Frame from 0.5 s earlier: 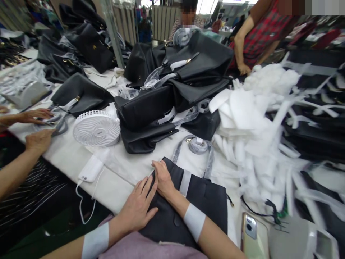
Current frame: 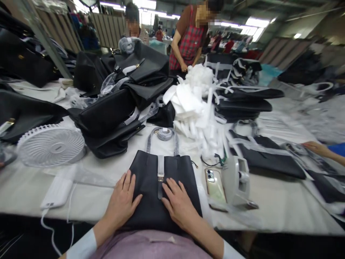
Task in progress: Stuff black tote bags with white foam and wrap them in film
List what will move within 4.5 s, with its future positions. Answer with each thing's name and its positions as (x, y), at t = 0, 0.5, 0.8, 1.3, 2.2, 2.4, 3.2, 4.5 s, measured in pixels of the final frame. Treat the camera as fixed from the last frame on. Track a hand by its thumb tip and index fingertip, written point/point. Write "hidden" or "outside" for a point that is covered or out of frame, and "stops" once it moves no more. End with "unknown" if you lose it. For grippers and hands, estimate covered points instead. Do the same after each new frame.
white foam edge strip: (201, 189) (201, 189) (199, 194) (197, 189) (198, 210) (195, 207) (196, 211) (196, 204)
left hand: (141, 193)/(136, 174) (142, 195)/(147, 182) (141, 194)/(146, 182) (140, 195)/(146, 182) (203, 201)/(200, 198) (200, 197)/(198, 197) (200, 199)/(202, 201) (203, 189)/(206, 190)
right hand: (164, 196)/(161, 184) (183, 205)/(180, 195) (210, 201)/(206, 200) (199, 186)/(197, 191) (209, 226)/(201, 224) (206, 225)/(199, 225) (204, 212)/(198, 217) (191, 205)/(191, 204)

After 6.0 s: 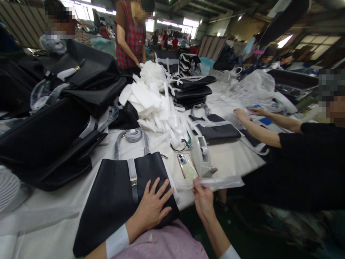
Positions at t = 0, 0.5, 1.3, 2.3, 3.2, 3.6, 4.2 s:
black tote bag: (131, 199) (131, 200) (130, 200) (130, 199) (131, 196) (130, 192) (130, 193)
translucent film strip: (205, 184) (211, 186) (199, 183) (202, 183) (196, 176) (139, 176) (136, 183)
left hand: (168, 206)/(175, 189) (168, 206)/(175, 190) (168, 206)/(175, 190) (168, 206)/(175, 190) (169, 208)/(173, 189) (168, 207)/(171, 190) (140, 206)/(143, 201)
right hand: (195, 179)/(197, 179) (225, 181)/(219, 183) (194, 179)/(195, 187) (213, 177)/(215, 179) (197, 161)/(201, 175) (121, 179)/(136, 190) (122, 178)/(132, 189)

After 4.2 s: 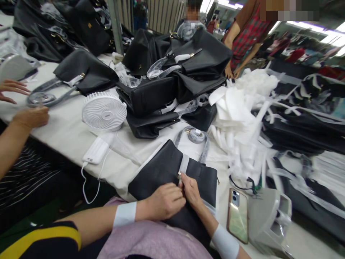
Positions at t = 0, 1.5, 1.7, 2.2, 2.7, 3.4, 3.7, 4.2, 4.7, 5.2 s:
translucent film strip: (182, 181) (194, 197) (194, 197) (140, 161) (161, 164) (175, 185) (170, 177) (172, 179) (186, 196) (187, 198)
left hand: (182, 208)/(184, 204) (160, 177)/(165, 169) (137, 161)/(134, 155) (138, 147)/(144, 150) (158, 164)/(164, 149) (174, 182)/(178, 168) (177, 185)/(179, 170) (182, 197)/(182, 174) (182, 204)/(188, 179) (183, 204)/(186, 179)
right hand: (182, 171)/(180, 186) (167, 181)/(164, 178) (166, 181)/(164, 177) (165, 180)/(164, 177) (166, 182)/(163, 179) (164, 176)/(160, 170) (179, 182)/(178, 176) unknown

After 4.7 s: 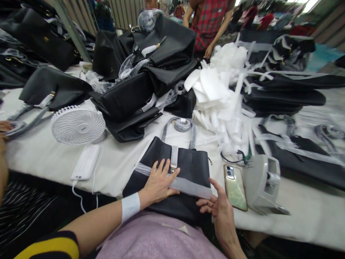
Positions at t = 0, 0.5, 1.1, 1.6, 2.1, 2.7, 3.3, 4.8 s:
translucent film strip: (181, 184) (181, 186) (173, 182) (171, 182) (169, 182) stops
left hand: (179, 193)/(180, 169) (179, 193)/(179, 168) (181, 203)/(190, 189) (201, 217)/(208, 196) (201, 217)/(213, 203) (201, 217)/(215, 205) (201, 217)/(215, 205) (203, 220)/(213, 203)
right hand: (215, 187)/(209, 179) (207, 191)/(205, 185) (210, 192)/(212, 187) (211, 193)/(213, 188) (272, 204)/(263, 200) (281, 196)/(276, 198) (294, 231)/(290, 232) (218, 206)/(217, 213)

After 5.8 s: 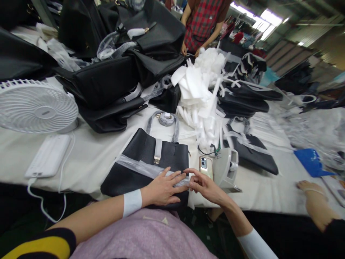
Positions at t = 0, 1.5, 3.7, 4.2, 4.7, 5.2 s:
black tote bag: (151, 169) (151, 169) (155, 170) (155, 169) (156, 164) (156, 171)
translucent film strip: hidden (147, 171) (158, 168) (158, 168) (158, 168) (164, 170)
white foam edge strip: (191, 176) (191, 176) (191, 168) stops
right hand: (189, 182)/(184, 173) (198, 180)/(198, 179) (190, 177)/(192, 172) stops

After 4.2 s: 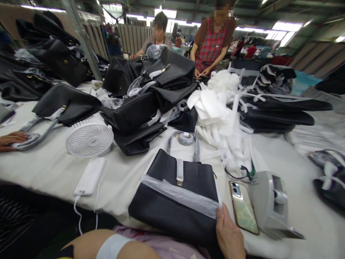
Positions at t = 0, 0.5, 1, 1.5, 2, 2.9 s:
translucent film strip: (180, 195) (180, 195) (187, 198) (184, 198) (184, 199) (179, 191)
right hand: (220, 210)/(221, 203) (219, 209)/(221, 204) (220, 210)/(222, 204) (219, 209)/(221, 203) (218, 208)/(220, 202) (220, 205)/(213, 201)

